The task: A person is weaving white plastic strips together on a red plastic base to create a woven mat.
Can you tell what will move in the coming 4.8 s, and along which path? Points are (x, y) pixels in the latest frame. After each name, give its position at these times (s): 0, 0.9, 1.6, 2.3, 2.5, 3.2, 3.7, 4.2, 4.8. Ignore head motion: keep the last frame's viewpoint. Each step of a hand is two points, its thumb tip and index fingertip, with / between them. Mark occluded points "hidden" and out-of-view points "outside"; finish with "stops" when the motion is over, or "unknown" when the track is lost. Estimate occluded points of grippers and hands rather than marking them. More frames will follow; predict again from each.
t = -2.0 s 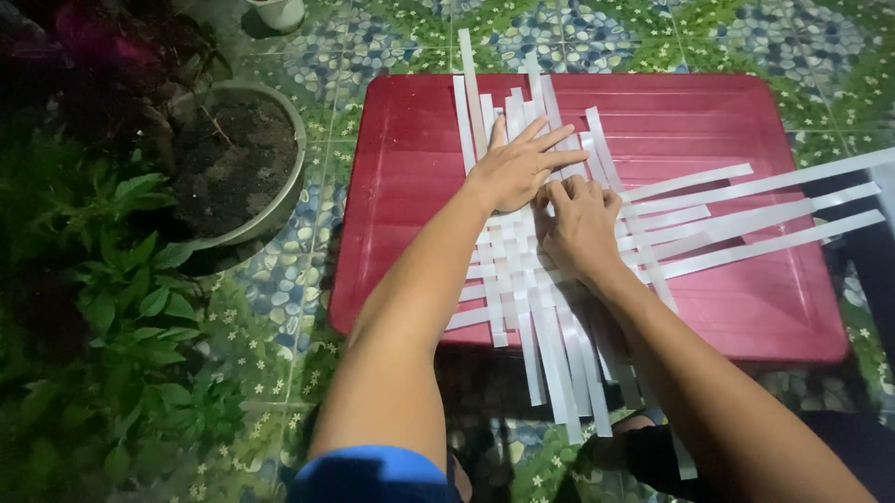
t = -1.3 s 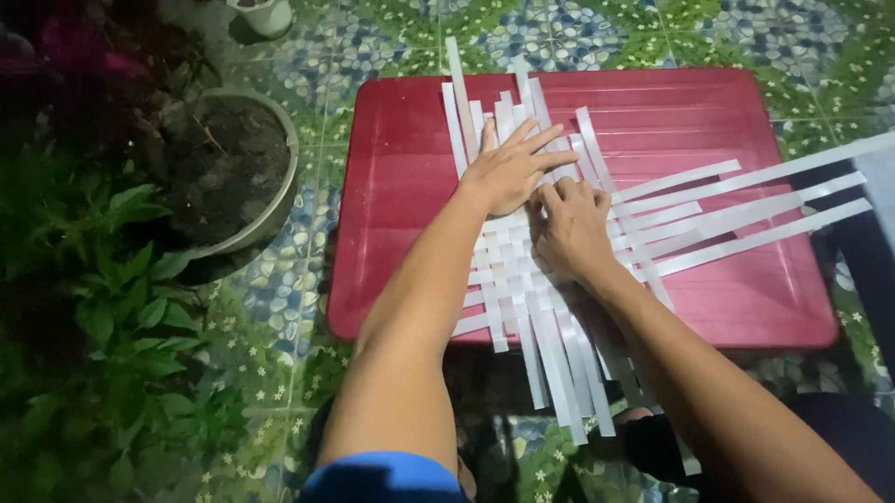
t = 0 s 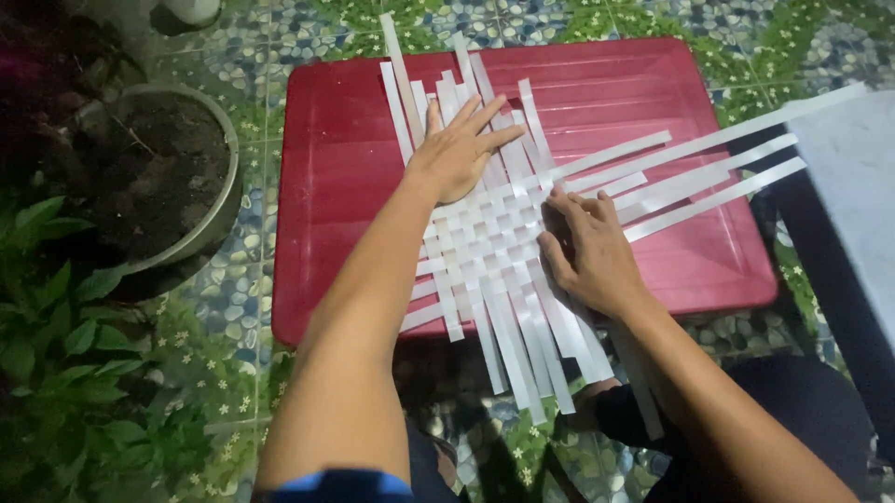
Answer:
right hand: (543, 237)/(550, 204) (534, 280)/(546, 214) (509, 283)/(575, 222) (514, 279)/(560, 252) (535, 273)/(565, 250) (531, 198)/(529, 169) (532, 197)/(532, 179) (514, 206)/(499, 180) (499, 183)/(499, 186)

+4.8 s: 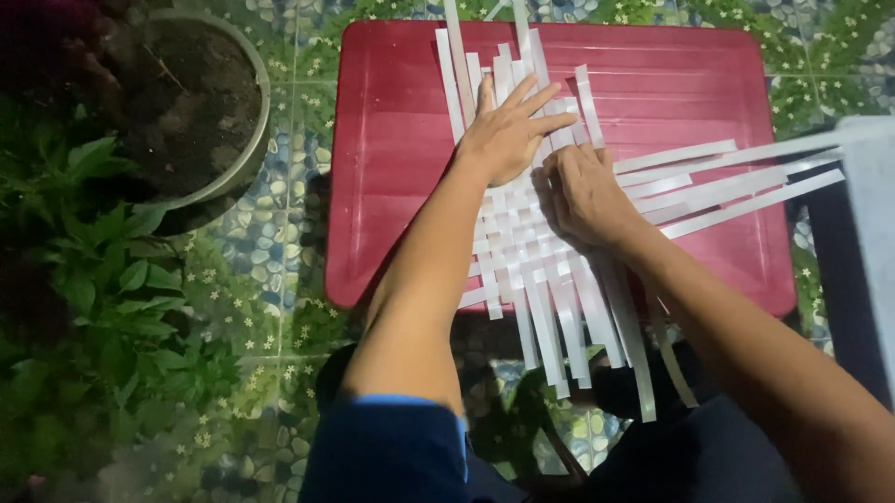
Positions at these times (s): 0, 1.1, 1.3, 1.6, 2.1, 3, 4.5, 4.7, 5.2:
woven mat of white plastic strips: (537, 221) (534, 224) (540, 227) (543, 219) (554, 215) (549, 225) stops
left hand: (533, 130)/(574, 118) (537, 135)/(574, 122) (537, 135)/(576, 123) (537, 131)/(574, 120) (540, 133)/(574, 110) (565, 223)/(549, 183) (553, 226)/(549, 184) stops
right hand: (551, 176)/(551, 179) (538, 183)/(529, 180) (538, 185)/(534, 185) (617, 229)/(627, 196) (580, 257)/(608, 207) (576, 254)/(612, 205) (573, 276)/(584, 236) (572, 279)/(585, 236) (592, 253)/(619, 211)

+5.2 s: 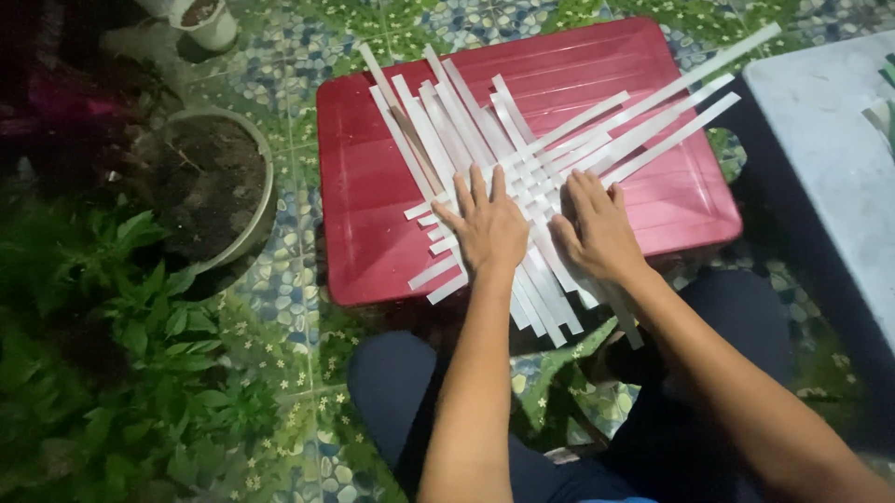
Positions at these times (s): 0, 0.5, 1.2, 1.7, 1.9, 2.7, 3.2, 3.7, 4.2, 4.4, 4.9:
woven mat of white plastic strips: (513, 203) (513, 207) (525, 231) (519, 267) (519, 267) (518, 227) (510, 220) (502, 223) (486, 234) (487, 235) (484, 228)
left hand: (506, 199)/(497, 168) (507, 202)/(497, 171) (503, 217)/(493, 180) (471, 333)/(465, 292) (507, 275)/(488, 229) (520, 204)/(513, 180) (509, 180)/(501, 197) (488, 194)/(477, 201) (536, 326)/(513, 280) (531, 321)/(503, 277) (531, 307)/(513, 282)
right hand: (552, 220)/(567, 180) (551, 227)/(553, 193) (683, 271)/(693, 217) (668, 330)/(660, 300) (640, 296)/(622, 284) (609, 263)/(611, 243) (550, 240)/(544, 213) (551, 228)/(539, 208) (483, 235)/(476, 226) (479, 250)/(468, 234) (489, 257)/(477, 239)

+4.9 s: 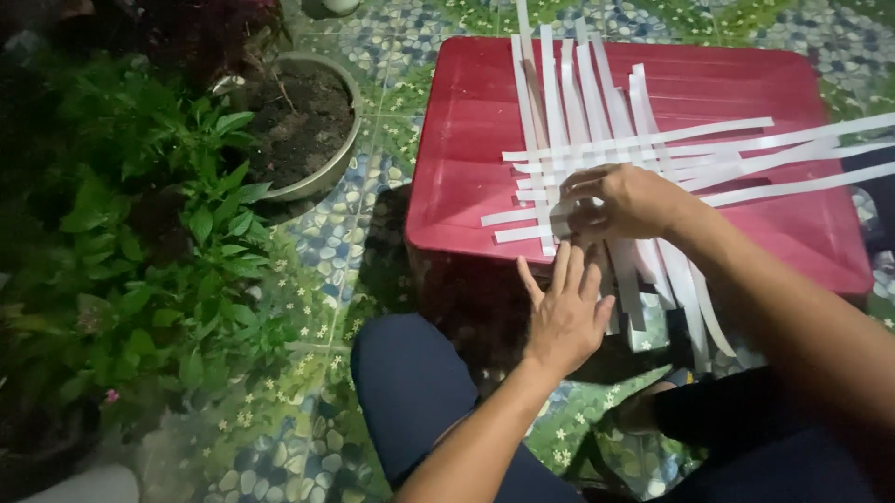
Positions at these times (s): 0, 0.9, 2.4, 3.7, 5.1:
woven mat of white plastic strips: (598, 190) (595, 173) (592, 159) (594, 159) (580, 166)
left hand: (611, 298)/(596, 269) (597, 272)/(593, 248) (637, 244)/(624, 215) (636, 247)/(638, 232) (631, 282)/(623, 282)
right hand: (577, 236)/(569, 216) (571, 205)/(564, 198) (623, 204)/(612, 179) (641, 199)/(648, 186) (592, 214)/(593, 208)

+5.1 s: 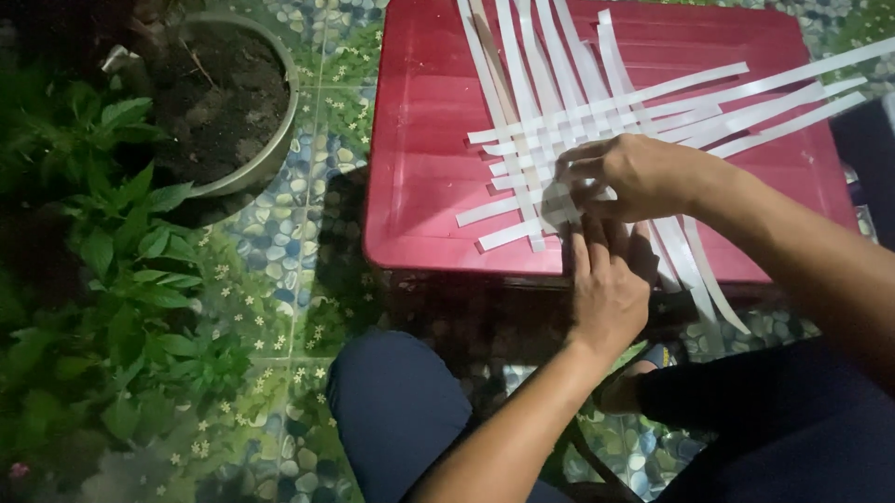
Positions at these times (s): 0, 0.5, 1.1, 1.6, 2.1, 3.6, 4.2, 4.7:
left hand: (631, 287)/(621, 286) (629, 290)/(625, 290) (635, 275)/(633, 277) (618, 275)/(621, 271) (602, 271)/(612, 242) (618, 279)/(617, 275) (645, 266)/(629, 256) (620, 281)/(632, 239)
right hand: (584, 212)/(585, 203) (592, 215)/(592, 201) (587, 202)/(579, 184) (553, 181)/(551, 170) (551, 176)/(553, 159) (574, 198)/(563, 162) (594, 193)/(579, 167) (574, 198)/(525, 197)

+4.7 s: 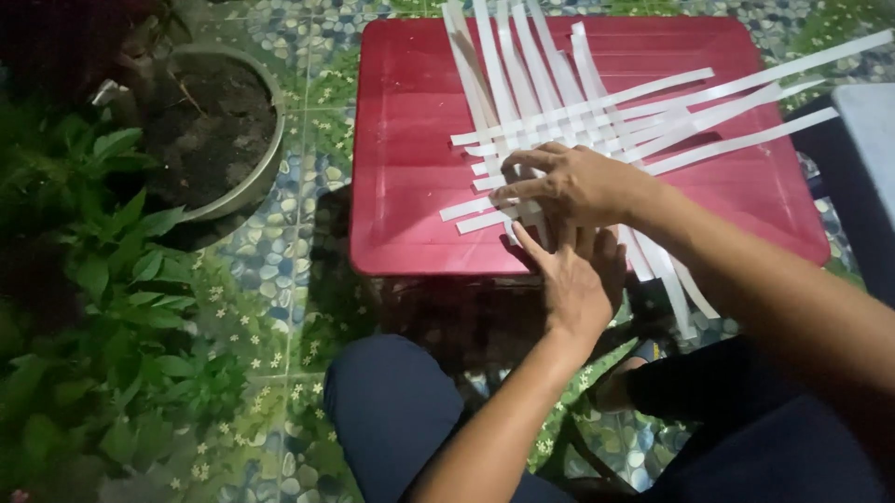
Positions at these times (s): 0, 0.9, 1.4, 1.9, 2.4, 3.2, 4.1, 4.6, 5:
left hand: (596, 274)/(605, 234) (626, 248)/(614, 212) (627, 248)/(615, 212) (630, 249)/(616, 235) (634, 257)/(614, 249) (610, 279)/(602, 284) (607, 291)/(596, 284) (646, 261)/(629, 249) (644, 263)/(628, 250)
right hand: (550, 199)/(504, 200) (641, 158)/(624, 128) (637, 172)/(623, 154) (611, 194)/(592, 179) (602, 187)/(598, 181) (569, 198)/(565, 188) (567, 197)/(565, 188) (624, 201)/(609, 185) (605, 193)/(604, 185)

